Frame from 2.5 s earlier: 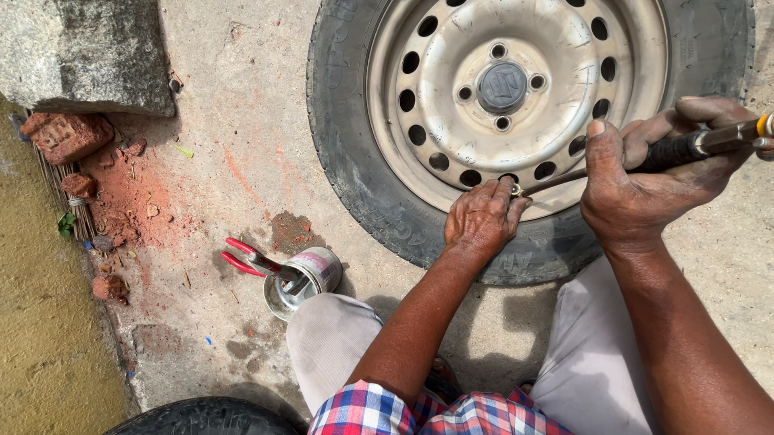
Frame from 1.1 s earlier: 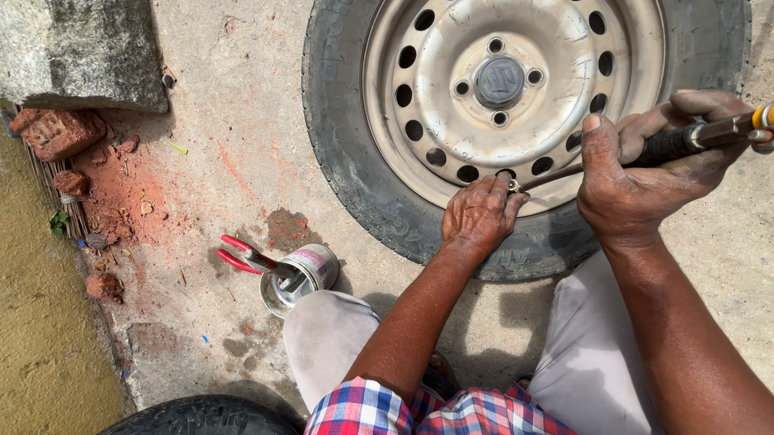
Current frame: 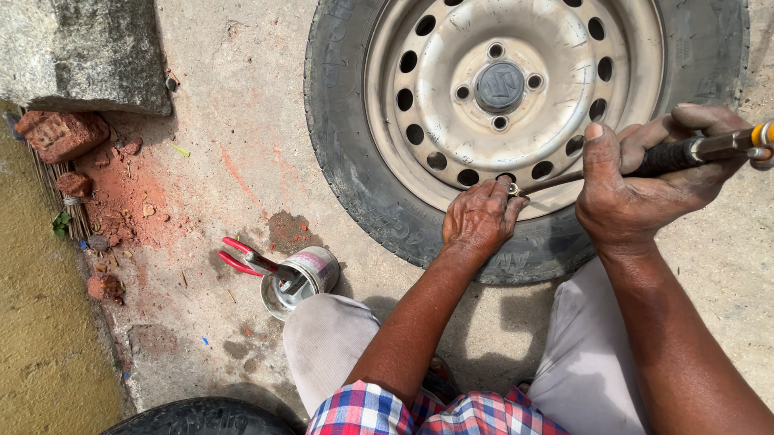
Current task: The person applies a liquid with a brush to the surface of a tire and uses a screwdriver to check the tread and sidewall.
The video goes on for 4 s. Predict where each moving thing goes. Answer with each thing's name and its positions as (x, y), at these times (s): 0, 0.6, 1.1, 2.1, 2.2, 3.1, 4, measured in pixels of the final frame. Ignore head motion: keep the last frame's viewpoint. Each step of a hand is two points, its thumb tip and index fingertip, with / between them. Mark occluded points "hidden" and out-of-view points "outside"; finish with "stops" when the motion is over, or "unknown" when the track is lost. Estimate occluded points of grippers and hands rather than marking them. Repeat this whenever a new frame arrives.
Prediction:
tire inflator with yellow air hose: (693, 152) (693, 144) (693, 144) (689, 142) (685, 141) (700, 143) (763, 347)
left hand: (524, 201)/(505, 179) (524, 200)/(504, 179) (523, 199)/(505, 178) (523, 199)/(505, 178) (523, 198)/(505, 177) (524, 197)/(505, 178) (511, 179)/(500, 169)
right hand: (599, 130)/(678, 122) (595, 130)/(671, 120) (596, 127)/(670, 119) (593, 128)/(666, 119) (593, 127)/(665, 115) (598, 120)/(679, 107) (732, 333)/(769, 342)

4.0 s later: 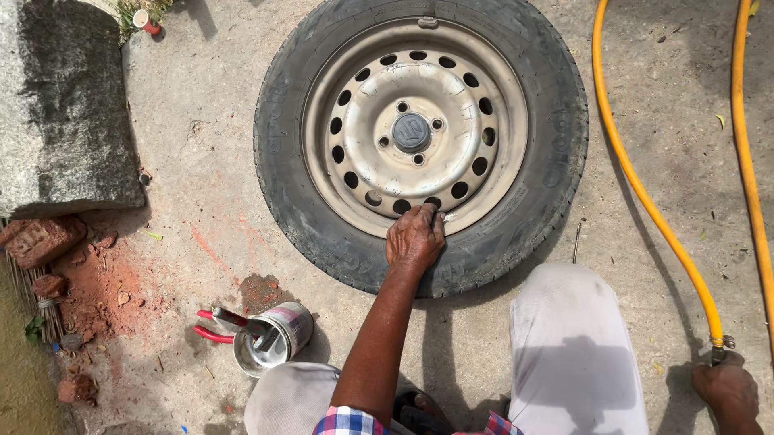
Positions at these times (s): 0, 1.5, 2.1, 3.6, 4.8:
car tire on beige steel rim: (415, 133) (382, 146) (402, 149) (380, 179) (220, 257)
tire inflator with yellow air hose: (720, 356) (669, 374) stops
left hand: (440, 216)/(433, 210) (356, 242)/(317, 270) outside (336, 362)/(363, 362) (150, 319)/(172, 304)
right hand: (688, 345)/(726, 351) (424, 263)/(434, 236) (430, 267)/(425, 241) (401, 291)/(429, 258) (384, 155)/(399, 208)

